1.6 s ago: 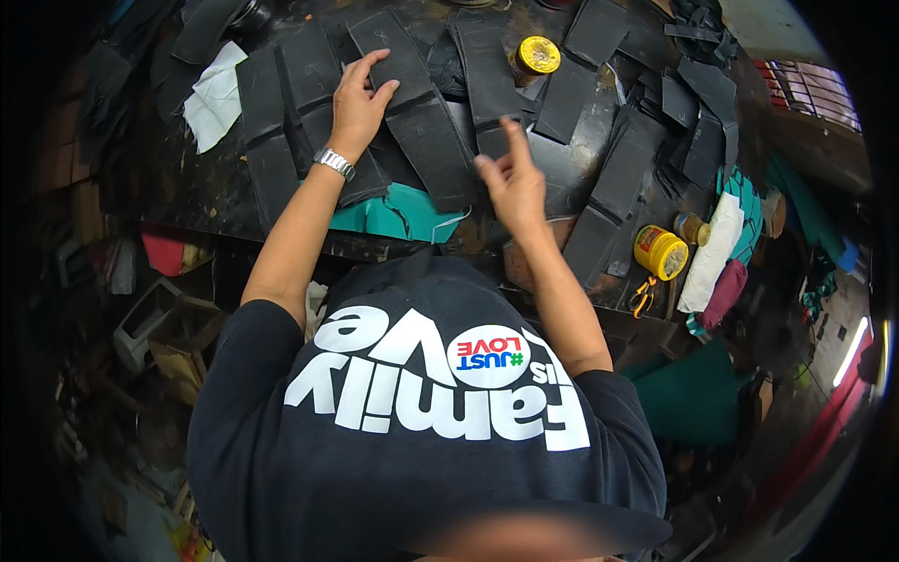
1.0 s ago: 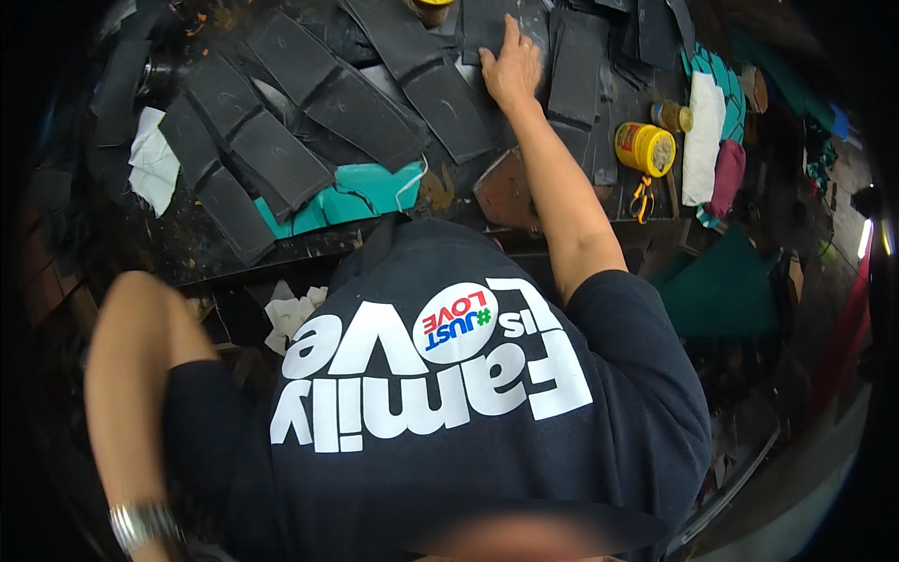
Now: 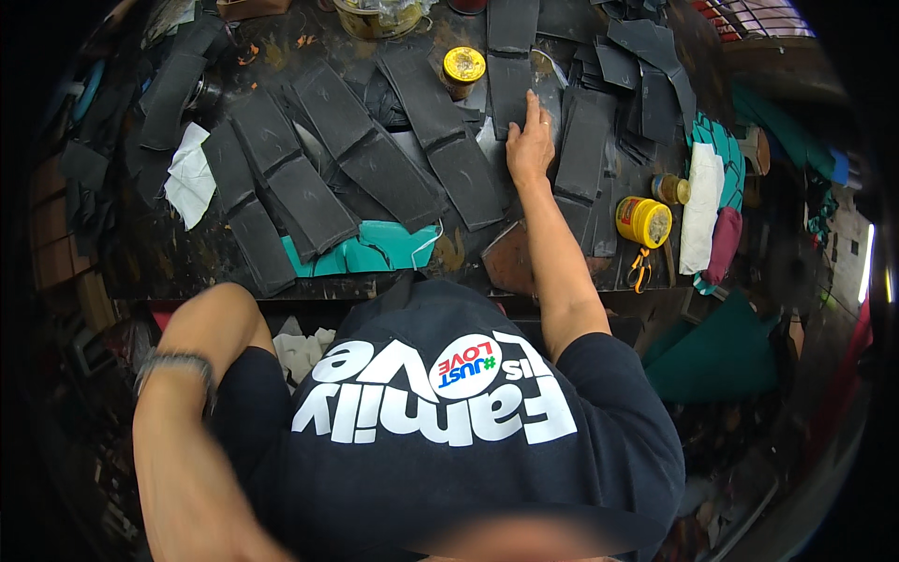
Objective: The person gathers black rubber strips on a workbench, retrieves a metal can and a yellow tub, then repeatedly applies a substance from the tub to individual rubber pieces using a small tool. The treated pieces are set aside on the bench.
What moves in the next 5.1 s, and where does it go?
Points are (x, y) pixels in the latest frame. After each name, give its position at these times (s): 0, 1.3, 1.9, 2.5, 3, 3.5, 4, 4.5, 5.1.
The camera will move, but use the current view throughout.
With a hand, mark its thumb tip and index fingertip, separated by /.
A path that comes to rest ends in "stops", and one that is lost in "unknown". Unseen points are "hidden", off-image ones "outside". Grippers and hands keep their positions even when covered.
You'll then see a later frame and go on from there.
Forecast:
black rubber strip: (511, 59) (511, 59) (511, 59) (511, 59) (511, 59) (511, 59) (527, 67) (375, 145) (396, 158)
black rubber strip: (287, 166) (321, 160) (261, 200) (264, 193) (254, 197) (243, 201) stops
left hand: outside (290, 194)/(284, 154) (248, 206)/(227, 187) (258, 206)/(237, 187) (241, 197)/(240, 195) (250, 204)/(241, 182) (259, 202)/(228, 182) (367, 139)/(380, 121) (352, 122)/(358, 110)
right hand: (513, 127)/(533, 92) (358, 181)/(379, 99) (276, 152)/(275, 94) (205, 125)/(221, 33) (281, 264)/(269, 255) (444, 86)/(459, 48) (522, 106)/(553, 77) (425, 212)/(423, 134) (463, 205)/(475, 156)

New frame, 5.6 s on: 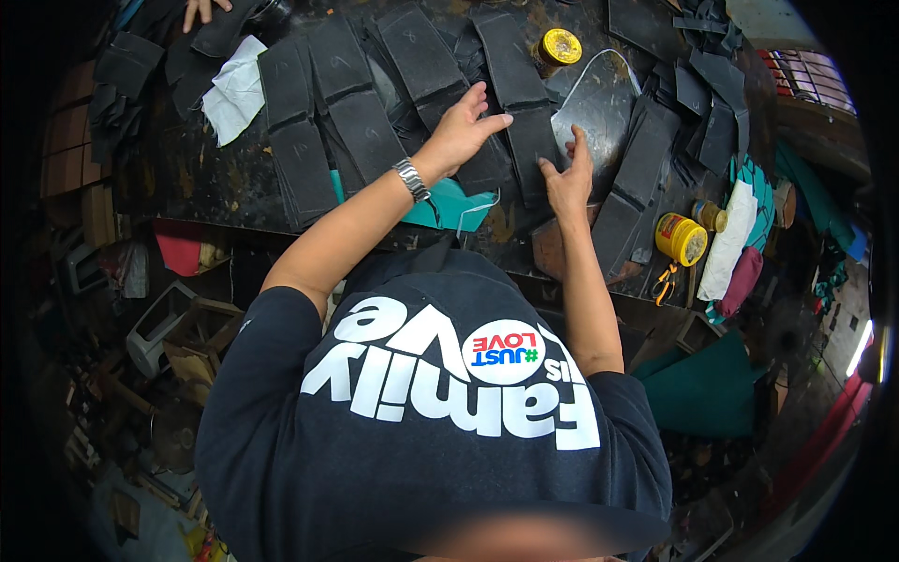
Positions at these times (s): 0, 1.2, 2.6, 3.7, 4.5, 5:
black rubber strip: (523, 107) (513, 95) (417, 94) (406, 103) hidden hidden
stack of black rubber strips marked 8: (438, 96) (438, 96) (438, 96) (429, 113) (415, 120) (417, 120)
left hand: (511, 119)/(482, 84) (482, 72)/(495, 67) (445, 117)/(384, 107) (437, 112)/(397, 102) (425, 123)/(404, 105) (416, 117)/(411, 104)
right hand: (541, 163)/(577, 126) (536, 132)/(567, 93) (447, 168)/(461, 107) (463, 137)/(484, 87) (435, 155)/(455, 98) (450, 146)/(467, 101)

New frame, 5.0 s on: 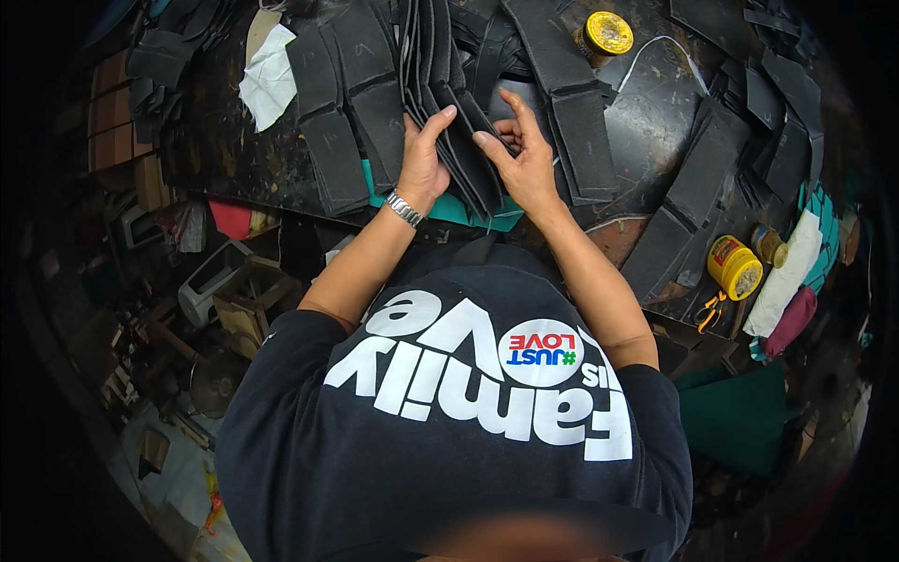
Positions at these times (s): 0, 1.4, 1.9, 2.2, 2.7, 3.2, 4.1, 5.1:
black rubber strip: (324, 112) (324, 112) (324, 112) (324, 112) (324, 112) (324, 112) (330, 113) (318, 129)
stack of black rubber strips marked 8: (445, 112) (494, 88) stops
left hand: (448, 108)/(445, 93) (398, 116)/(348, 107) (344, 102)/(361, 94) (332, 108)/(365, 103) (350, 114)/(386, 103) (353, 111)/(391, 99) (357, 123)/(289, 99) (343, 139)/(305, 106)
right hand: (484, 140)/(502, 92) (441, 168)/(433, 115) (429, 139)/(440, 96) (395, 135)/(406, 98) (375, 112)/(410, 67) (377, 111)/(401, 69) (381, 152)/(369, 91) (324, 122)/(351, 70)

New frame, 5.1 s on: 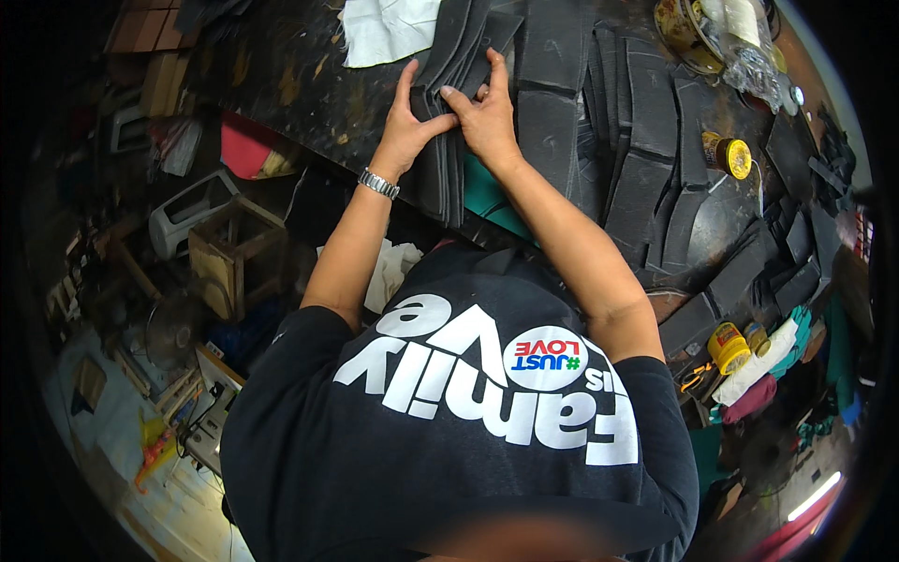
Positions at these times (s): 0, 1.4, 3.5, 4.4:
left hand: (453, 119)/(418, 62) (638, 236)/(637, 230) (716, 338)/(753, 308) (733, 345)/(762, 322)
right hand: (444, 93)/(492, 52) (671, 276)/(717, 255) (693, 377)/(723, 363) (707, 391)/(738, 385)

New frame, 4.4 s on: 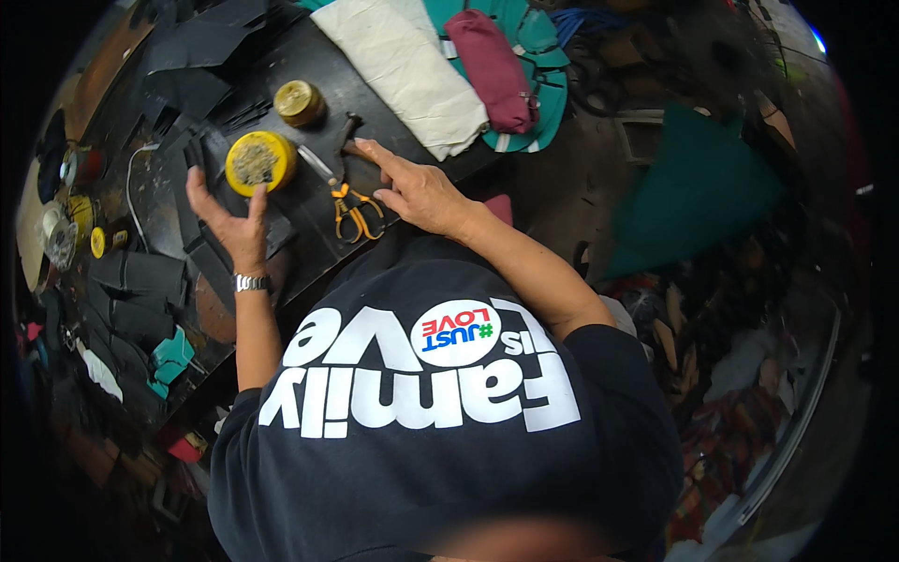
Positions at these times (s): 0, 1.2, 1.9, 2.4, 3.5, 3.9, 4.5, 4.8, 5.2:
metal can with green label: hidden hidden hidden (667, 92) (667, 92) (667, 92) (680, 96) (694, 99) (704, 108)
small round metal cap: hidden hidden hidden hidden (631, 83) (637, 84) (648, 85) (655, 83) (660, 85)
left hand: (263, 180)/(195, 167) (633, 169)/(641, 162) (680, 131)/(672, 129) (671, 89)/(665, 87) (624, 102)/(621, 96) (646, 92)/(642, 75) (650, 100)/(659, 83) (661, 101)/(666, 82) (665, 110)/(671, 85)
right hand: (382, 194)/(363, 135) (586, 239)/(594, 228) (700, 164)/(714, 159) (697, 179)/(697, 175) (702, 190)/(695, 180) (704, 186)/(695, 179) (702, 187)/(695, 178) (698, 183)/(692, 172) (693, 176)/(688, 167)

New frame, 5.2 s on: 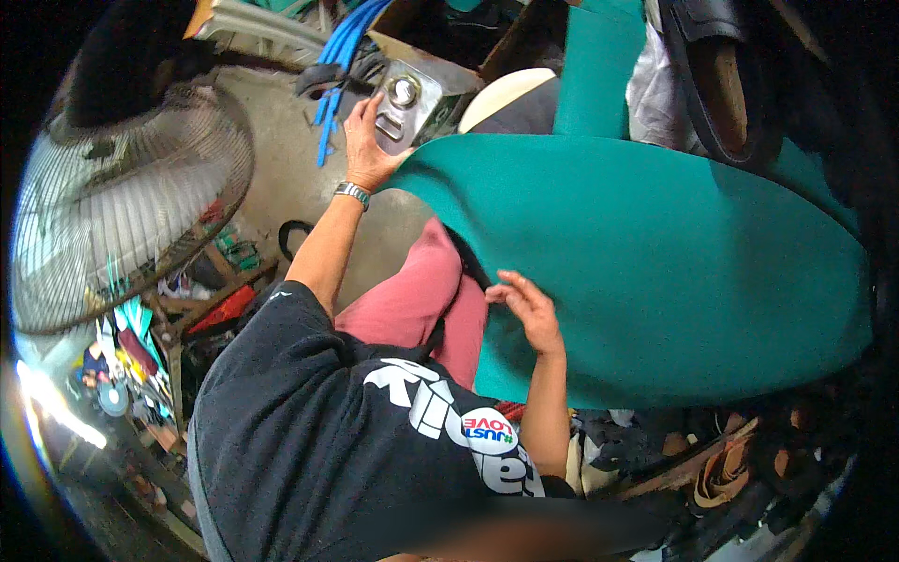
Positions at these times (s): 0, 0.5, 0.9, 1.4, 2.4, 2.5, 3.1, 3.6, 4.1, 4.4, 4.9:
metal can with green label: (417, 108) (291, 299) (229, 357) (161, 414) (139, 443) (140, 443) (118, 429) (94, 393) (97, 398) (107, 397) (116, 373)
small round metal cap: (403, 91) (283, 257) (282, 317) (232, 344) (164, 385) (164, 385) (154, 402) (178, 433) (150, 398) (143, 366) (153, 341)
left hand: (416, 149)/(379, 94) (304, 285)/(274, 270) (263, 339)/(287, 323) (181, 393)/(210, 372) (158, 415)/(158, 410) (157, 415)/(159, 410) (153, 425)/(148, 416) (181, 442)/(180, 439) (151, 404)/(150, 402) (143, 372)/(142, 371) (152, 355)/(150, 352)
right hand: (506, 298)/(499, 274) (395, 327)/(391, 277) (345, 350)/(284, 327) (242, 363)/(203, 370) (150, 395)/(123, 382) (148, 395)/(123, 383) (115, 385)/(99, 368) (86, 339)/(79, 363) (92, 360)/(75, 371) (108, 375)/(84, 360) (124, 351)/(104, 336)

